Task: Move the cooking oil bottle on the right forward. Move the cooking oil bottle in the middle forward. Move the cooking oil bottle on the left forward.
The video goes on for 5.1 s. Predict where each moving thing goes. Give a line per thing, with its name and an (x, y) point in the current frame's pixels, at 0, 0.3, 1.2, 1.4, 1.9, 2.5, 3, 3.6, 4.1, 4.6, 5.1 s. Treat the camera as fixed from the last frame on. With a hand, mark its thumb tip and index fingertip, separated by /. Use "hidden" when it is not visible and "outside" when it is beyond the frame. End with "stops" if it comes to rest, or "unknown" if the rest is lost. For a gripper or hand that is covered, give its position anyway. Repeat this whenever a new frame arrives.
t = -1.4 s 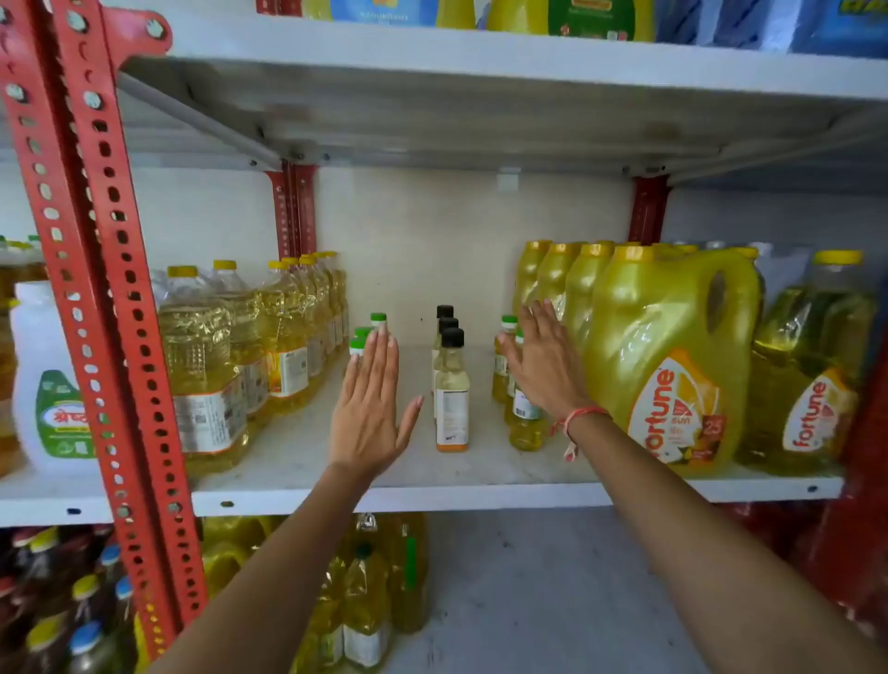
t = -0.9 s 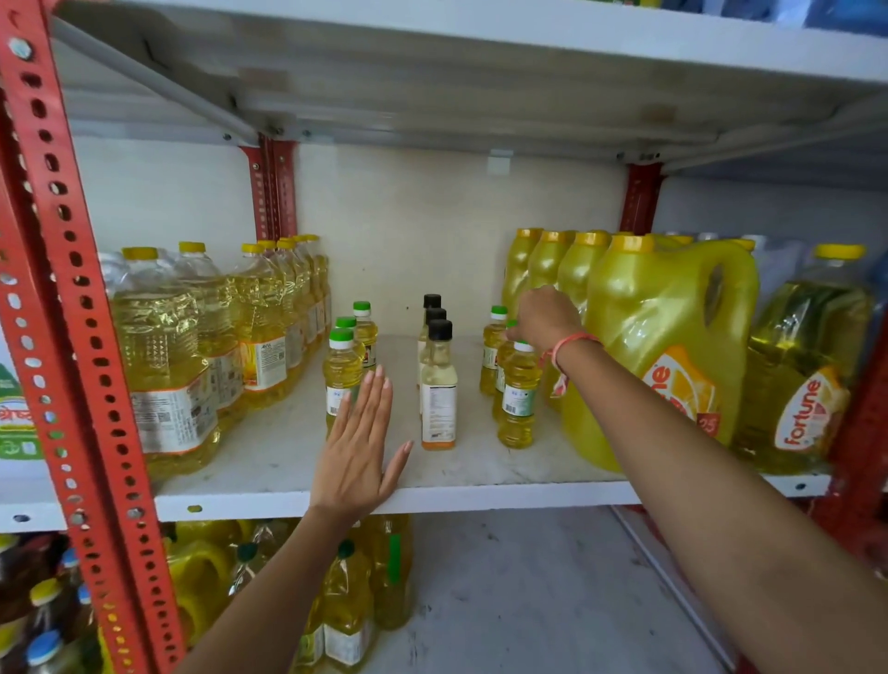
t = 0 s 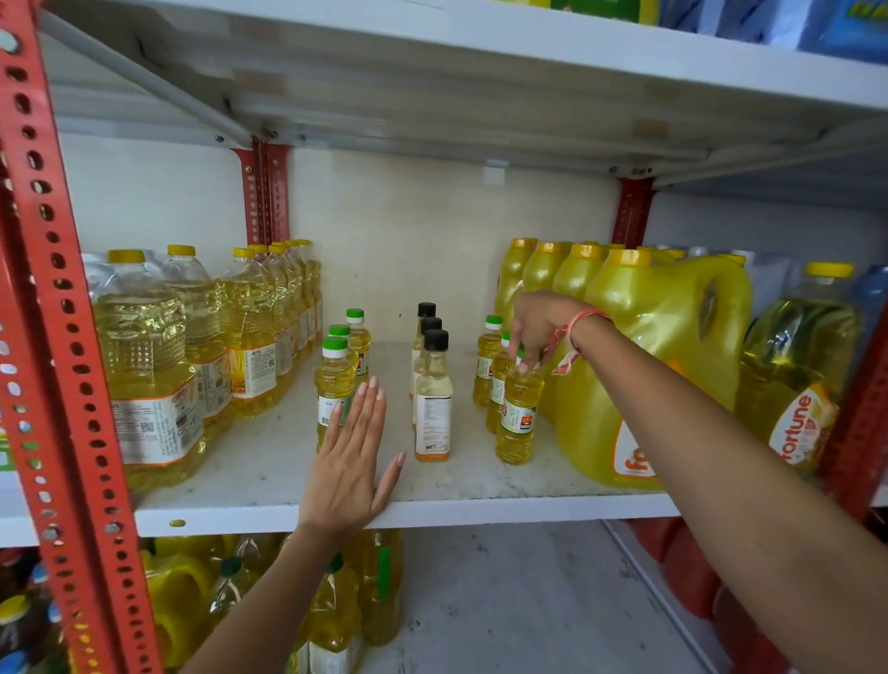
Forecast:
small green-capped oil bottle: (519, 413) (531, 431) stops
square black-capped oil bottle: (433, 404) (433, 404) (433, 404) (433, 404) (431, 404) (430, 406) (435, 428) (439, 434) stops
left hand: (402, 445)/(379, 392) (401, 445)/(377, 391) (393, 454)/(368, 400) (364, 452)/(340, 397) (361, 456)/(341, 396) (362, 456)/(341, 397) (359, 455)/(339, 398) (359, 455)/(339, 400) (319, 443)/(293, 391) (290, 449)/(268, 392) (287, 448)/(266, 393)
right hand: (525, 372)/(516, 356) (533, 381)/(523, 364) (537, 387)/(529, 367) (465, 353)/(488, 337) (416, 341)/(442, 329) (425, 357)/(428, 340) (430, 377)/(434, 359) (430, 379)/(437, 363) (420, 372)/(434, 354) (306, 343)/(345, 334) (325, 356)/(324, 340)

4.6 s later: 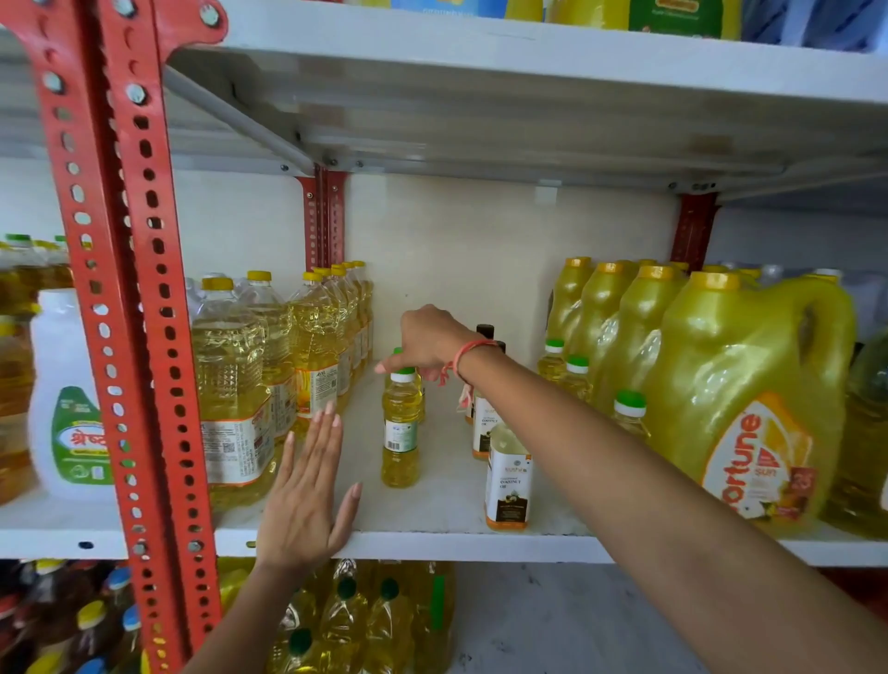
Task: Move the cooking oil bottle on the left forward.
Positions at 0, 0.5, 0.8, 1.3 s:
small green-capped oil bottle: (401, 429) (399, 431) (398, 434) (392, 460)
left hand: (360, 473)/(338, 415) (358, 472)/(336, 415) (341, 467)/(330, 412) (341, 469)/(327, 415)
right hand: (376, 367)/(416, 359) (395, 380)/(392, 364) (391, 392)/(392, 370) (386, 410)/(387, 390)

